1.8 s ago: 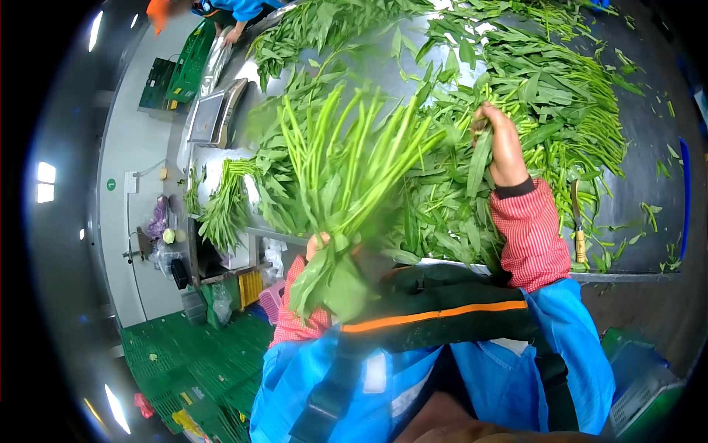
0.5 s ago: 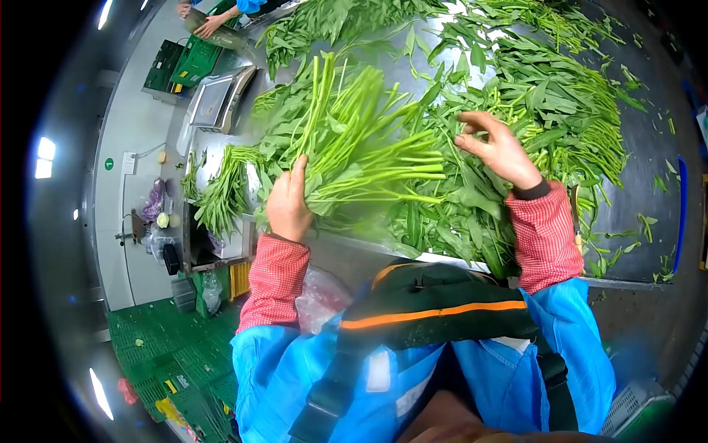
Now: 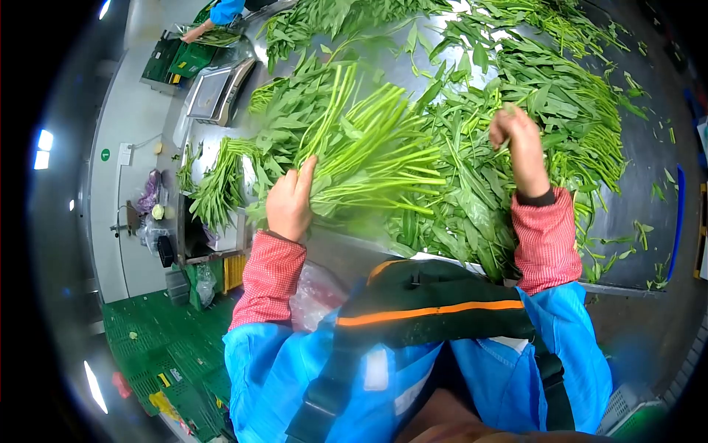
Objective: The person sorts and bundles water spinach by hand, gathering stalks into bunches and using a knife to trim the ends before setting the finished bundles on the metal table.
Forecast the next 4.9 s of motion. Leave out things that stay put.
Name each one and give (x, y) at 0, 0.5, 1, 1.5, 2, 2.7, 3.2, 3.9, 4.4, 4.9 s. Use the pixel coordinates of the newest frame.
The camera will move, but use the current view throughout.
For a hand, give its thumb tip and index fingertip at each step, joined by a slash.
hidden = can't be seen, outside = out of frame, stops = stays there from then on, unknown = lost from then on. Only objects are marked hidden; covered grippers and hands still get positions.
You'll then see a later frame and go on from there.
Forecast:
bunch of water spinach: (348, 161) (373, 165) (404, 166) (401, 171) (394, 179) (382, 165) (320, 184) (331, 213) (332, 217) (202, 200)
left hand: (298, 188)/(314, 156) (326, 171)/(352, 144) (337, 171)/(368, 149) (332, 178)/(358, 161) (329, 185)/(351, 168) (339, 192)/(331, 150) (322, 209)/(340, 207) (359, 237)/(360, 202) (358, 233)/(338, 194) (228, 216)/(216, 184)
right hand: (502, 116)/(493, 123) (478, 103)/(467, 115) (459, 119)/(463, 111) (454, 130)/(455, 128) (460, 120)/(459, 123) (448, 125)/(446, 108) (451, 123)/(451, 129) (380, 118)/(353, 129) (356, 95)/(347, 108) (420, 86)/(404, 100)

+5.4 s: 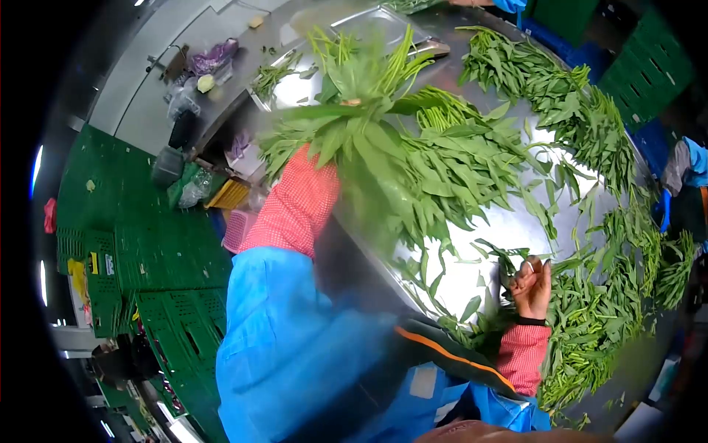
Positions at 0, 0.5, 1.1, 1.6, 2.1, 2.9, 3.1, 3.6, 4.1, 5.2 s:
bunch of water spinach: (360, 111) (341, 84) (322, 68) (387, 29) (395, 24) (385, 44) stops
bunch of water spinach: hidden hidden hidden hidden hidden (610, 325) (610, 325) (610, 325) (610, 325) (626, 306)
left hand: (345, 97)/(365, 98) (312, 74)/(331, 73) (312, 40)/(320, 43) (371, 54)/(361, 27) (385, 38)/(381, 7) (508, 331)/(510, 326) (514, 359)/(519, 354) (536, 386)/(537, 377) (541, 375)/(538, 368) (542, 366)/(537, 361)
right hand: (548, 263)/(534, 260) (504, 217)/(487, 218) (489, 206)/(476, 208) (483, 199)/(470, 204) (480, 211)/(473, 217) (563, 342)/(559, 340) (587, 378)/(594, 376) (598, 377)/(623, 367) (603, 374)/(624, 361) (625, 337)/(627, 342)

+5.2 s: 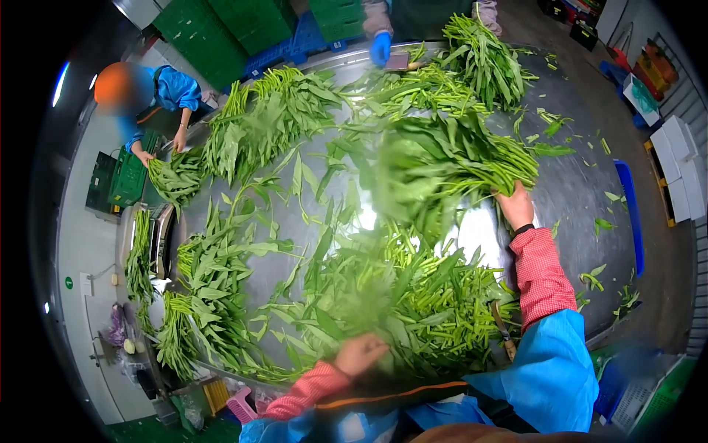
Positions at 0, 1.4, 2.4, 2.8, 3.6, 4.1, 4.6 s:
bunch of water spinach: (459, 166) (451, 190) (419, 176) (443, 213) (275, 323) (286, 318) (246, 324)
single water spinach stalk: hidden hidden hidden hidden hidden (339, 324) (321, 310)
left hand: (386, 348)/(381, 346) (396, 340)/(393, 338) (385, 358)/(382, 352) (362, 365)/(360, 362) (317, 372)/(331, 357) (283, 332)/(279, 311) (241, 321)/(239, 295)
right hand: (494, 189)/(511, 184) (488, 240)/(505, 203) (489, 225)/(496, 201) (442, 263)/(439, 261) (316, 380)/(314, 365) (383, 312)/(383, 310) (378, 303)/(380, 295)

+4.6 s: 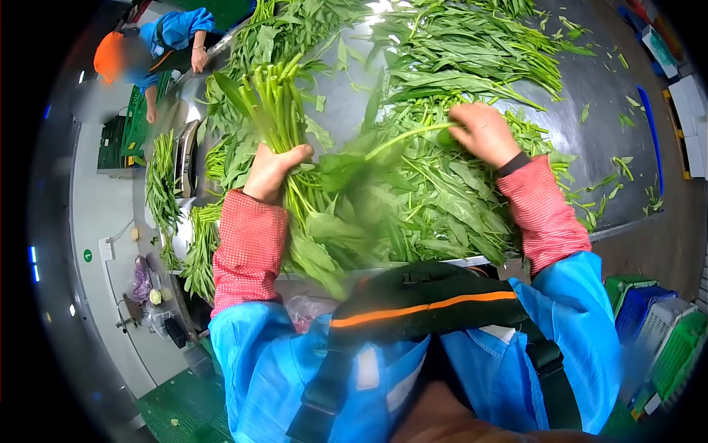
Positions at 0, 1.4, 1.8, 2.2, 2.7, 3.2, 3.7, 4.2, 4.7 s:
bunch of water spinach: (299, 183) (409, 153) (397, 157) (391, 156) (383, 160) (262, 148) (333, 148) (494, 133) (623, 94)
pile of loose leaves and stem trimmings: (442, 188) (442, 188) (442, 188) (442, 188) (442, 188) (442, 188) (465, 181) (568, 175) (645, 139)
left hand: (308, 148)/(304, 127) (447, 165)/(432, 144) (447, 166)/(436, 147) (445, 166)/(433, 151) (452, 170)/(437, 150) (327, 137)/(312, 119) (399, 134)/(395, 112) (539, 140)/(525, 113) (633, 94)/(626, 83)
right hand: (453, 127)/(455, 116) (514, 188)/(505, 178) (473, 157)/(474, 159) (490, 188)/(490, 189) (496, 204)/(498, 205) (372, 262)/(373, 257) (390, 237)/(384, 222) (528, 218)/(522, 206) (634, 142)/(632, 135)

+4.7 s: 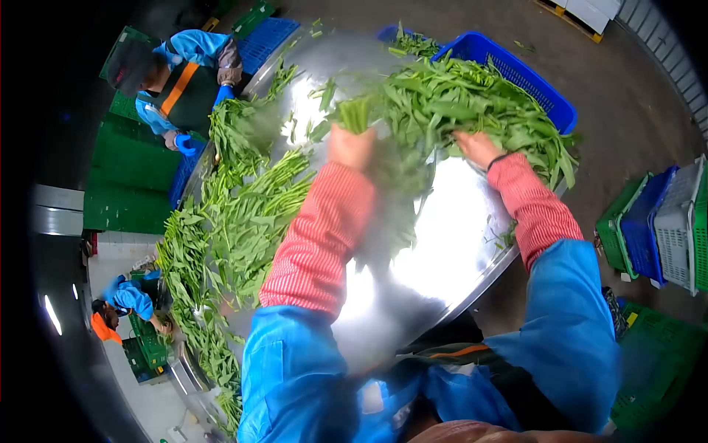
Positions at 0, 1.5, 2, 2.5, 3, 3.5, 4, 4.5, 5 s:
bunch of water spinach: (360, 150) (296, 319) (262, 317) (279, 325) (282, 338) (289, 349) stops
pile of loose leaves and stem trimmings: (481, 111) (373, 251) stops
left hand: (372, 130)/(357, 126) (312, 358)/(282, 320) (276, 348)/(249, 334) (285, 360)/(253, 343) (290, 371)/(263, 354) (288, 374)/(259, 356) (289, 376)/(265, 360) (289, 375)/(266, 358) (298, 384)/(278, 359)
right hand: (458, 143)/(454, 134) (302, 338)/(293, 328) (348, 335)/(344, 318) (316, 302)/(315, 294) (316, 276)/(313, 269) (305, 265)/(305, 255) (303, 271)/(319, 276) (302, 320)/(287, 295) (293, 331)/(283, 304)

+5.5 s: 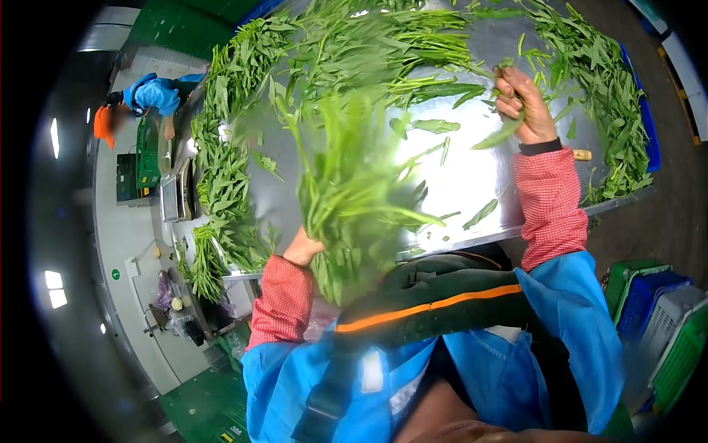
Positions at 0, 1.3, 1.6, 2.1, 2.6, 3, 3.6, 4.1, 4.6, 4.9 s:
bunch of water spinach: (345, 199) (308, 190) (317, 186) (346, 202) (347, 201) (343, 169) (337, 159) (294, 184) (289, 181) (288, 181)
left hand: (338, 235)/(339, 197) (319, 224)/(329, 204) (324, 226)/(334, 208) (338, 236)/(346, 216) (340, 234)/(343, 207) (332, 220)/(316, 179) (327, 219)/(304, 177) (305, 222)/(300, 200) (302, 219)/(304, 198) (302, 225)/(299, 203)
right hand: (509, 71)/(501, 74) (457, 149)/(435, 149) (444, 144)/(433, 143) (455, 125)/(449, 120) (489, 88)/(482, 108) (496, 79)/(480, 80) (384, 142)/(393, 128) (444, 128)/(446, 139) (400, 181)/(397, 167) (415, 154)/(414, 153)

